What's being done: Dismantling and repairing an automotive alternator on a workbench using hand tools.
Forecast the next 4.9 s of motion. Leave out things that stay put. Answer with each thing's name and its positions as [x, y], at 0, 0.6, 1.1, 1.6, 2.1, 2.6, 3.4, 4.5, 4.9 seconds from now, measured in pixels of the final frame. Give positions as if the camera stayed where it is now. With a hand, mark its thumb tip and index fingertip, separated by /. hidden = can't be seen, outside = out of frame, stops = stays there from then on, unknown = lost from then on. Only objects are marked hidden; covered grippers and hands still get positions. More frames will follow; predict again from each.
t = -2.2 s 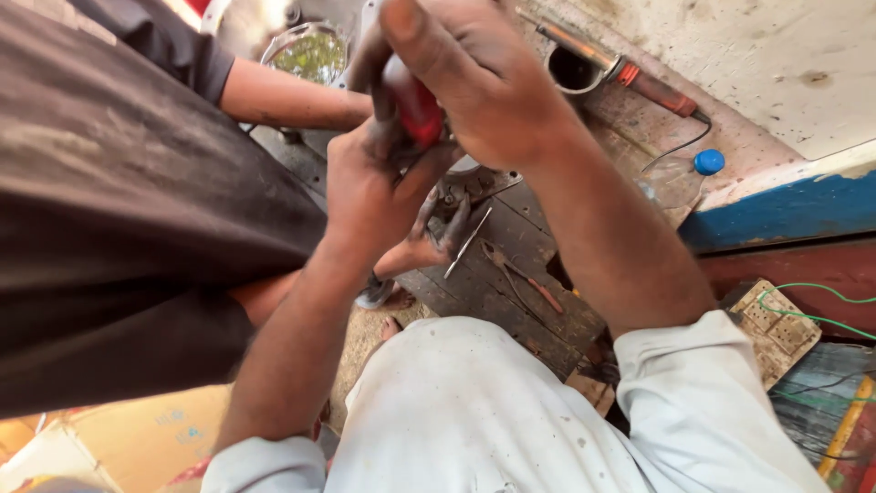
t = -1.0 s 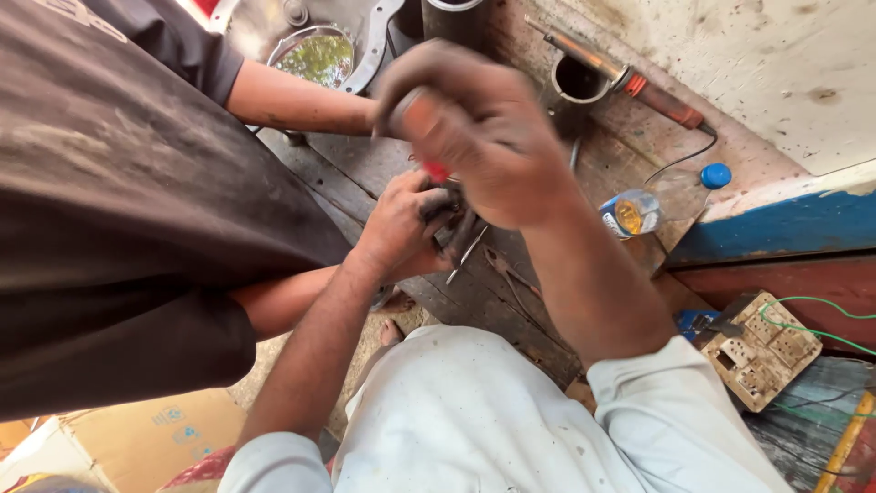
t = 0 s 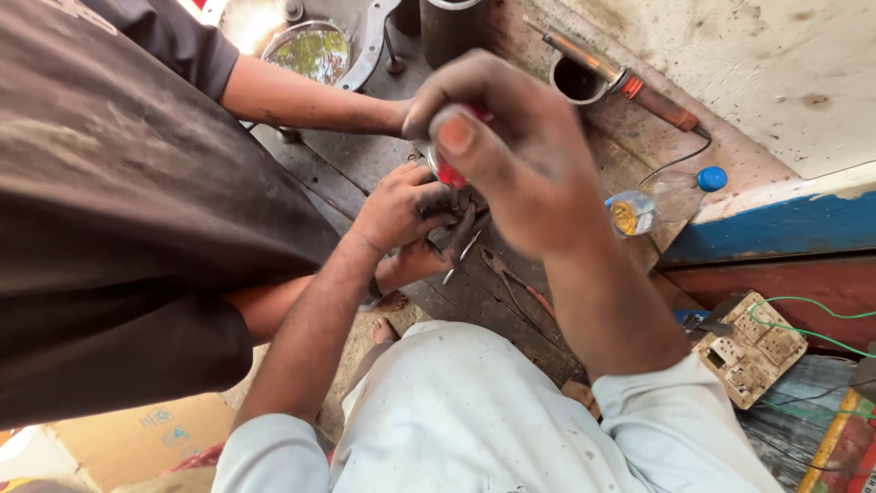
red-handled screwdriver: [450, 171] [484, 141] [486, 140] [486, 163] [475, 177] [492, 171] [488, 146] [486, 143] [491, 123]
right hand: [460, 103]/[426, 124] [539, 54]/[483, 81] [527, 65]/[489, 83] [527, 111]/[479, 129] [535, 95]/[476, 144] [576, 53]/[516, 120] [537, 18]/[475, 79] [522, 67]/[487, 82] outside/[487, 70]

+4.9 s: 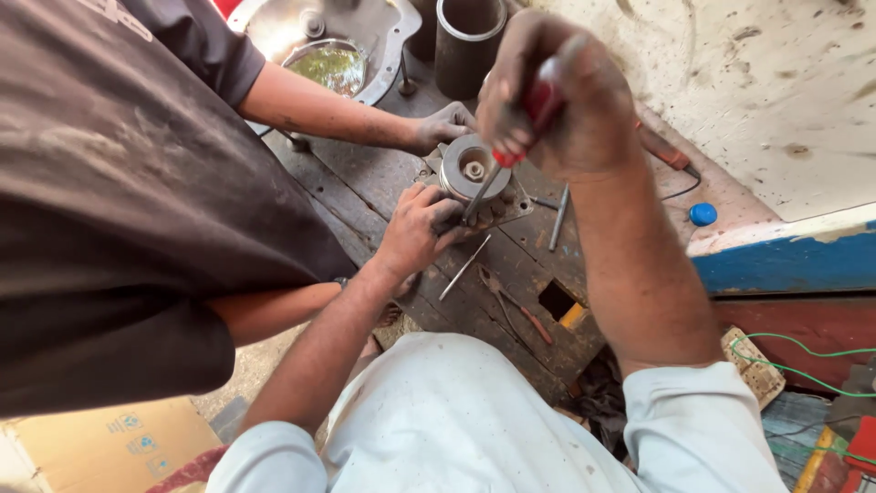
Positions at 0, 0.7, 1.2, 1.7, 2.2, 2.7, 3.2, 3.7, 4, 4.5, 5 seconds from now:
red-handled screwdriver: [506, 155] [483, 162] [478, 162] [484, 164] [493, 162] [521, 185] [598, 280] [535, 269] [530, 264] stops
left hand: [460, 235]/[461, 212] [486, 180]/[491, 158] [497, 191]/[497, 168] [492, 196]/[493, 182] [496, 203]/[487, 195] [493, 228]/[495, 198] [453, 236]/[465, 223] [470, 235]/[462, 223] [466, 233]/[466, 221] [471, 232]/[474, 220] [472, 230]/[472, 217]
right hand: [580, 48]/[518, 108] [497, 143]/[530, 86] [504, 141]/[514, 105] [495, 147]/[508, 99] [509, 151]/[520, 85] [552, 148]/[575, 103] [635, 291]/[645, 292] [537, 289]/[548, 281] [525, 296]/[541, 277] [524, 297]/[542, 277] [520, 305]/[544, 276]

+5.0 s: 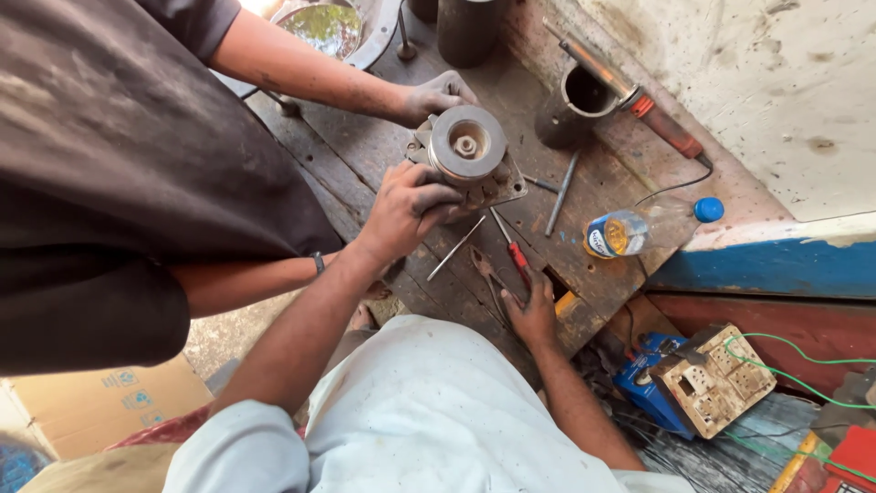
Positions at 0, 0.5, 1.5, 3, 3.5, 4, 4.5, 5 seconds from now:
pliers with worn red grips: [493, 278] [493, 278] [493, 278] [493, 278] [493, 278] [502, 278] [509, 278] [516, 278]
thin steel rod punch: [456, 248] [456, 248] [456, 248] [456, 248] [456, 248] [456, 248] [476, 266] [420, 106]
left hand: [453, 214]/[454, 201] [450, 207]/[451, 197] [458, 195]/[443, 181] [340, 19]/[332, 5] [434, 105]/[422, 75] [444, 299]/[439, 280] [446, 263]/[458, 256] [412, 80]/[417, 69]
right hand: [503, 294]/[529, 267] [487, 271]/[495, 254] [477, 256]/[471, 253] [512, 297]/[515, 287] [492, 284]/[497, 272] [475, 283]/[471, 271] [519, 269]/[514, 263] [521, 307]/[541, 267]

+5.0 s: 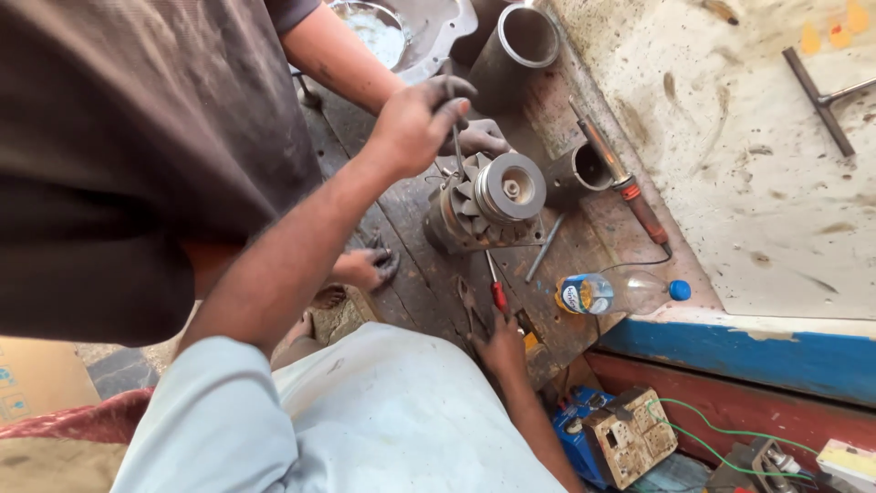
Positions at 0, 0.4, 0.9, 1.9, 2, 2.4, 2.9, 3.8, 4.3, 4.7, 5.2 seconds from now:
pliers with worn red grips: [472, 308] [474, 310] [498, 342] [612, 57] [584, 15] [530, 39] outside outside outside [556, 2] outside
thin steel rod punch: [454, 126] [468, 98] [467, 99] [482, 86] [484, 79] [478, 73] [467, 70] [463, 78] [458, 74] [488, 81] [451, 70]
left hand: [460, 101]/[464, 93] [487, 91]/[485, 82] [491, 93]/[489, 85] [492, 111]/[495, 96] [491, 109]/[493, 96] [482, 100]/[486, 89] [482, 96]/[485, 83] [475, 103]/[474, 89] [474, 96]/[478, 84] [496, 104]/[499, 90] [467, 78]/[474, 69]
right hand: [469, 336]/[495, 304] [474, 342]/[487, 307] [495, 361]/[496, 341] [605, 138]/[627, 63] [585, 86]/[595, 5] [557, 85]/[541, 27] outside outside [546, 22]/outside [563, 60]/outside [616, 55]/outside

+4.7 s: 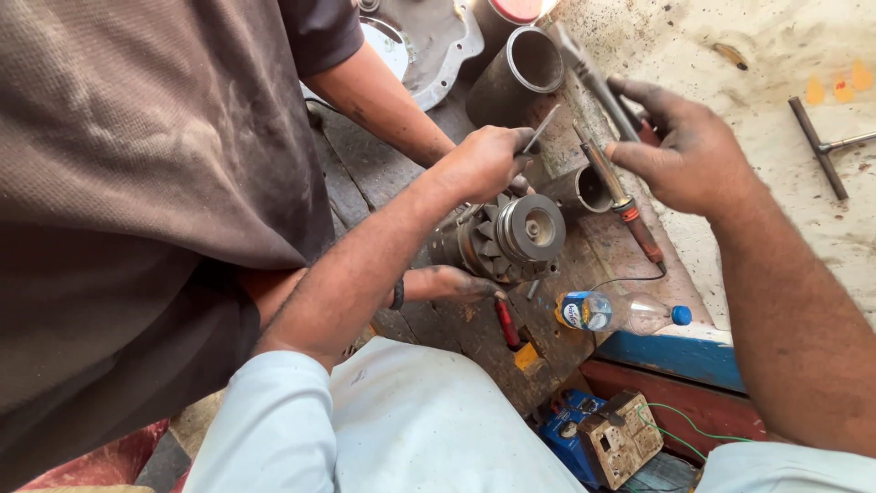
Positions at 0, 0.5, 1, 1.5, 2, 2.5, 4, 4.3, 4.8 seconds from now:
pliers with worn red grips: [606, 93] [668, 86] [652, 91] [621, 74] [636, 69] [651, 63] [674, 44] [651, 41] [668, 30]
thin steel rod punch: [526, 148] [491, 137] [499, 151] [505, 154] [505, 156] [494, 154] [505, 150] [493, 161] [491, 155]
left hand: [527, 165]/[530, 148] [503, 139]/[508, 128] [510, 161]/[513, 150] [515, 167]/[514, 158] [515, 168]/[513, 162] [506, 164]/[505, 161] [509, 166]/[510, 156] [504, 167]/[503, 162] [503, 163]/[503, 157]
right hand: [609, 150]/[622, 80] [658, 148]/[676, 79] [648, 156]/[666, 86] [613, 130]/[630, 51] [648, 100]/[655, 86] [637, 115]/[656, 29] [635, 123]/[640, 102] [630, 83]/[657, 35] [621, 106]/[640, 80]

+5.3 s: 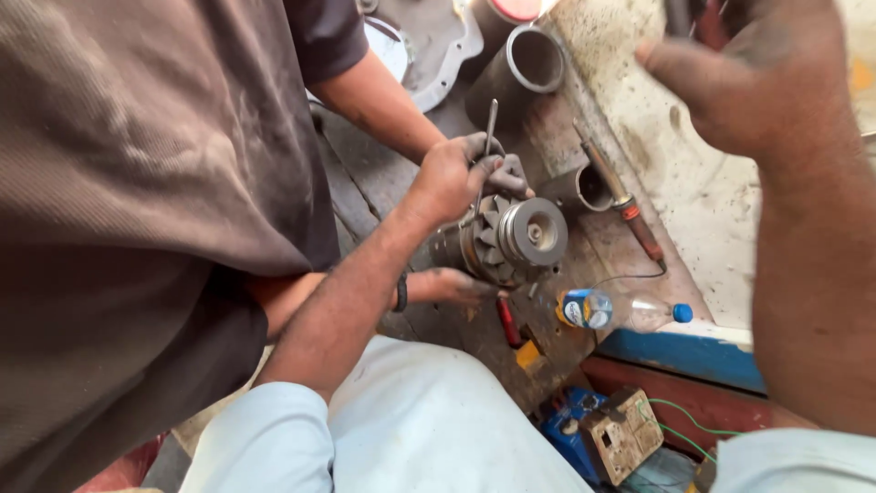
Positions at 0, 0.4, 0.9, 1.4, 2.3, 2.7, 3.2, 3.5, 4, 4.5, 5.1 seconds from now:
red-handled screwdriver: [502, 304] [502, 304] [502, 304] [502, 304] [502, 304] [502, 304] [502, 304] [502, 304] [502, 304] [502, 304] [560, 339]
pliers with worn red grips: [687, 19] [659, 13] [679, 24] [703, 39] [637, 27] [677, 38] [499, 114] [481, 119] [582, 346] [469, 337] [472, 335]
thin steel rod punch: [486, 153] [481, 152] [476, 153] [471, 153] [477, 152] [474, 150] [469, 152] [464, 156] [466, 156] [476, 179] [485, 187]
left hand: [499, 162]/[496, 158] [492, 158]/[491, 154] [490, 157]/[490, 152] [484, 152]/[486, 145] [490, 162]/[491, 150] [485, 159]/[487, 150] [477, 162]/[479, 151] [475, 163]/[477, 152] [481, 161]/[486, 151] [485, 200]/[482, 184] [491, 205]/[487, 192]
right hand: [644, 70]/[678, 40] [584, 76]/[600, 37] [629, 35]/[651, 32] [655, 76]/[709, 61] [597, 96]/[597, 43] [623, 69]/[657, 63] [524, 138]/[528, 74] [524, 179]/[493, 95] [591, 397]/[588, 333] [474, 354]/[483, 337] [545, 342]/[559, 339]

